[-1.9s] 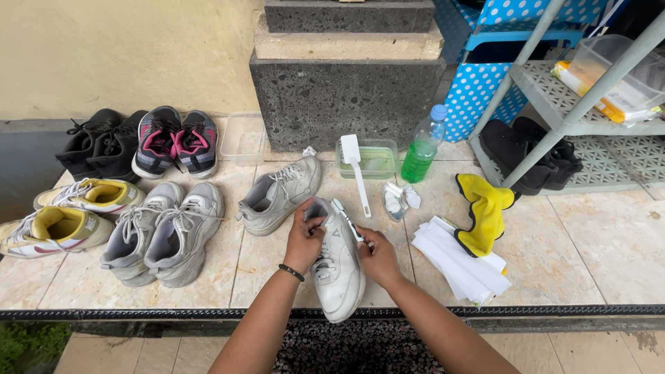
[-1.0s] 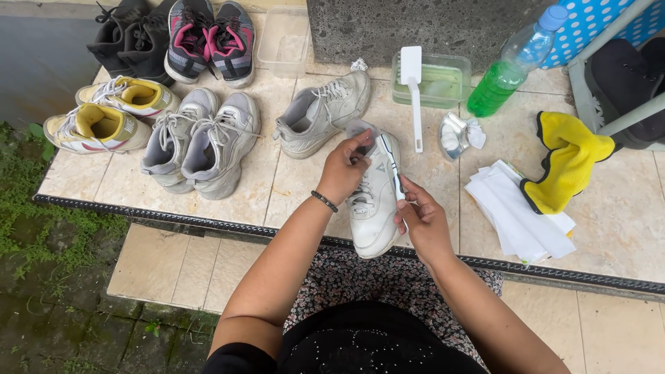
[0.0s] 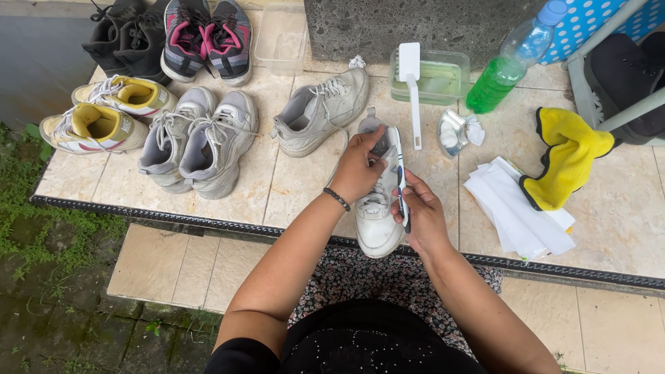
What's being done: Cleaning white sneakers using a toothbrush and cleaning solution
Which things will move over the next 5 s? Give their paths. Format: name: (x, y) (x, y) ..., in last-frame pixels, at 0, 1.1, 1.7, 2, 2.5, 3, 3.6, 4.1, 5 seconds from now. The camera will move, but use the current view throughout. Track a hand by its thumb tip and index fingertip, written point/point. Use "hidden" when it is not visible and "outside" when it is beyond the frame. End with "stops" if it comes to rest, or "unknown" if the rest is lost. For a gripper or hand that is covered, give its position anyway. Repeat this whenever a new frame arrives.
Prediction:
white and dark blue toothbrush: (400, 175) (415, 166) (413, 173) (416, 169) (418, 177) (416, 196) (406, 194) (402, 192) (407, 187)
left hand: (382, 162)/(381, 127) (390, 153)/(404, 127) (389, 153)/(407, 123) (394, 157)/(410, 123) (389, 154)/(402, 116) (405, 170)/(398, 141) (384, 170)/(386, 147) (379, 162)/(378, 146) (376, 169)/(382, 164)
right hand: (404, 191)/(402, 172) (416, 194)/(421, 170) (416, 202)/(419, 178) (419, 200)/(422, 176) (423, 204)/(425, 180) (420, 220)/(420, 199) (413, 219)/(409, 198) (409, 216)/(406, 197) (412, 211)/(410, 191)

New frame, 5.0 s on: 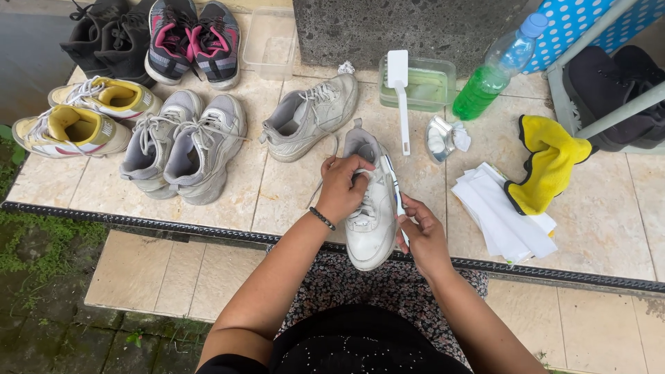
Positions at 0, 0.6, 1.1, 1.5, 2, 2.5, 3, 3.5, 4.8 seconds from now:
white and dark blue toothbrush: (397, 193) (396, 212) (392, 204) (388, 199) (386, 206) (384, 191) stops
left hand: (367, 175)/(373, 170) (375, 185)/(373, 177) (367, 175)/(359, 164) (364, 171)/(356, 162) (360, 176)/(358, 164) (364, 176)/(355, 157) (355, 168)/(340, 154) (360, 170)/(348, 152) (362, 174)/(353, 152)
right hand: (402, 217)/(400, 198) (399, 239)/(398, 216) (396, 235)/(396, 213) (392, 229)/(392, 206) (394, 232)/(392, 212) (391, 218)/(390, 199) stops

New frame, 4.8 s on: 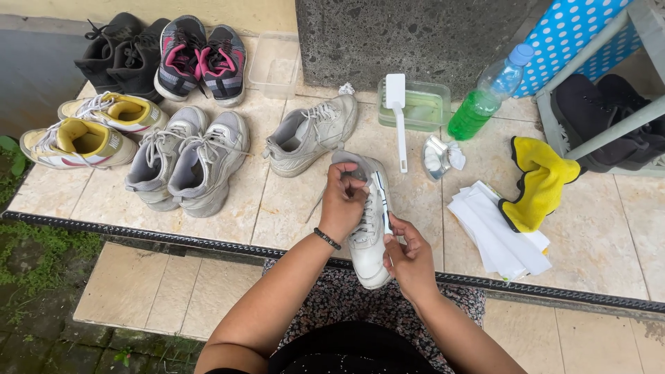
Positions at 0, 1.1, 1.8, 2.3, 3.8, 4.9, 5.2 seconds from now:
white sneaker: (369, 222) (355, 203) (354, 201) (355, 201) (357, 200) stops
white and dark blue toothbrush: (384, 208) (384, 217) (379, 200) (380, 193) (385, 211) (384, 206) (385, 188)
left hand: (362, 190)/(353, 169) (336, 171)/(347, 166) (344, 175)/(341, 165) (345, 176)/(342, 165) (343, 174)/(340, 163) (341, 171)/(343, 161) (347, 172)/(348, 162)
right hand: (388, 237)/(387, 217) (392, 243)/(391, 223) (395, 224)/(389, 204) (397, 214)/(388, 195) (407, 234)/(395, 213) (405, 229)/(392, 210) (403, 210)/(392, 191)

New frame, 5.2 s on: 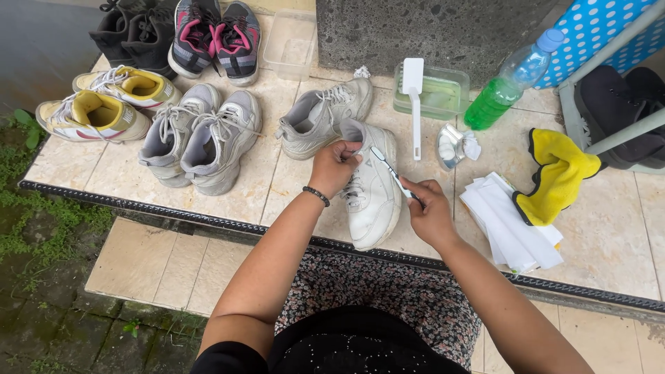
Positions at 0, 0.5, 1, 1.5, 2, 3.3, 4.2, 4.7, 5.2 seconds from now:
white and dark blue toothbrush: (396, 176) (397, 176) (400, 181) (389, 192) (395, 188) (397, 190) (397, 194) (396, 195) (395, 207)
right hand: (413, 198)/(403, 178) (416, 199)/(406, 179) (420, 204)/(410, 183) (411, 210)/(398, 194) (418, 207)/(403, 191) (423, 202)/(410, 190) (423, 203)/(410, 193) (422, 205)/(407, 194) (420, 213)/(404, 202)

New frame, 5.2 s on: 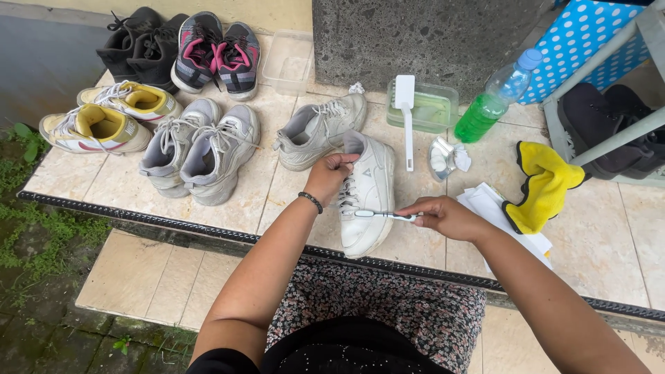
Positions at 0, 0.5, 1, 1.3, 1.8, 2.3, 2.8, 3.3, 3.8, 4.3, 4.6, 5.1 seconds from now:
white and dark blue toothbrush: (389, 215) (391, 196) (389, 189) (386, 197) (389, 210) (403, 204) (396, 207) (399, 203) (400, 206) (384, 209) (384, 173) (391, 171)
right hand: (414, 221)/(398, 211) (416, 202)/(401, 193) (411, 197)/(399, 187) (409, 206)/(395, 194) (414, 217)/(398, 207) (426, 213)/(412, 200) (419, 214)/(405, 202) (422, 211)/(408, 199) (425, 215)/(411, 203) (411, 215)/(396, 204) (404, 187)/(392, 173) (411, 183)/(399, 170)

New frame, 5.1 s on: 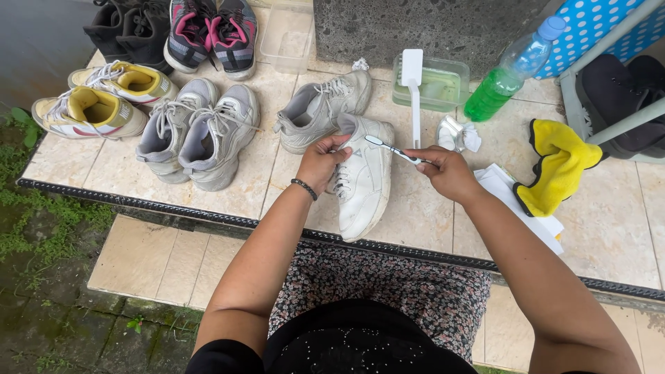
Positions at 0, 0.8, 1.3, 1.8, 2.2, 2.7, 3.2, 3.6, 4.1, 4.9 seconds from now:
white sneaker: (364, 178) (364, 179) (366, 179) (375, 180) (378, 175) (375, 172) (386, 173) stops
white and dark blue toothbrush: (397, 152) (394, 173) (399, 176) (433, 152) (410, 177) (419, 203) (436, 189) (431, 200) (428, 198) (416, 178)
left hand: (355, 151)/(352, 137) (356, 153)/(353, 139) (358, 152)/(356, 138) (369, 148)/(376, 137) (368, 153)/(380, 143) (361, 168)/(362, 160) (398, 186)/(383, 165) (390, 180)/(389, 161) (392, 180)/(386, 165) (389, 180)/(382, 164)
right hand: (418, 164)/(405, 151) (420, 182)/(406, 170) (423, 184)/(410, 171) (444, 183)/(444, 163) (424, 209)/(420, 183) (442, 230)/(431, 208) (443, 221)/(443, 198) (441, 233)/(438, 209) (438, 232)/(434, 210) (425, 204)/(422, 186)

